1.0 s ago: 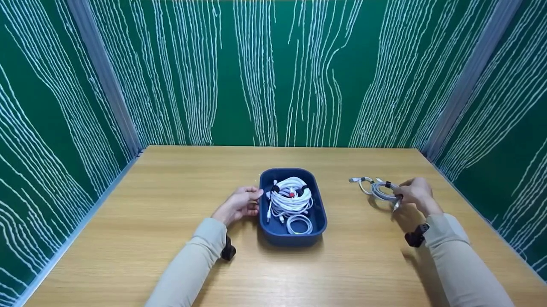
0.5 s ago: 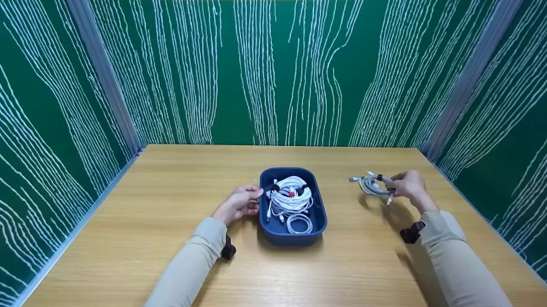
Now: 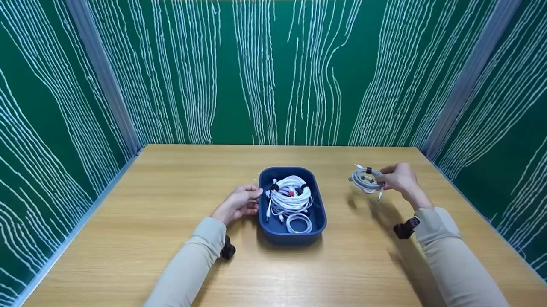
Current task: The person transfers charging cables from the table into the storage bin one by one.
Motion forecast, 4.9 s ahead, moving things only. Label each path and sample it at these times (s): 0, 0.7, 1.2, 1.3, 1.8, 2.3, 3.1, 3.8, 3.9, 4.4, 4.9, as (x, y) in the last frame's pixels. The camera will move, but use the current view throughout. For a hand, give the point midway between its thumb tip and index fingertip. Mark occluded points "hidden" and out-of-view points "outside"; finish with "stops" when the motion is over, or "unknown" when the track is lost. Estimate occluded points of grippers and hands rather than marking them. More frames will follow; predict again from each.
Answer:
gray coiled charging cable: (367, 179) (350, 175) (334, 177) (331, 178) (318, 186) (296, 217) stops
short white looped charging cable: (366, 186) (366, 186) (366, 186) (366, 186) hidden hidden (369, 187) (370, 194) (371, 197) (372, 198) (365, 191)
right hand: (388, 174) (370, 170) (353, 171) (350, 172) (336, 179) (351, 174) (382, 183) (388, 195) (389, 195) (390, 194) (385, 186)

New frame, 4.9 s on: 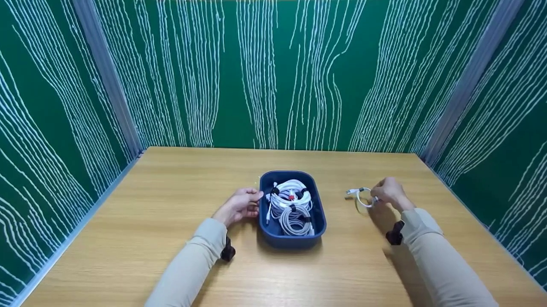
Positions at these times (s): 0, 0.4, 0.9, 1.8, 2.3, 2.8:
short white looped charging cable: (364, 196) (359, 191) (349, 185) (327, 180) (315, 180) (299, 181)
right hand: (384, 192) (377, 187) (367, 181) (345, 176) (333, 176) (320, 177)

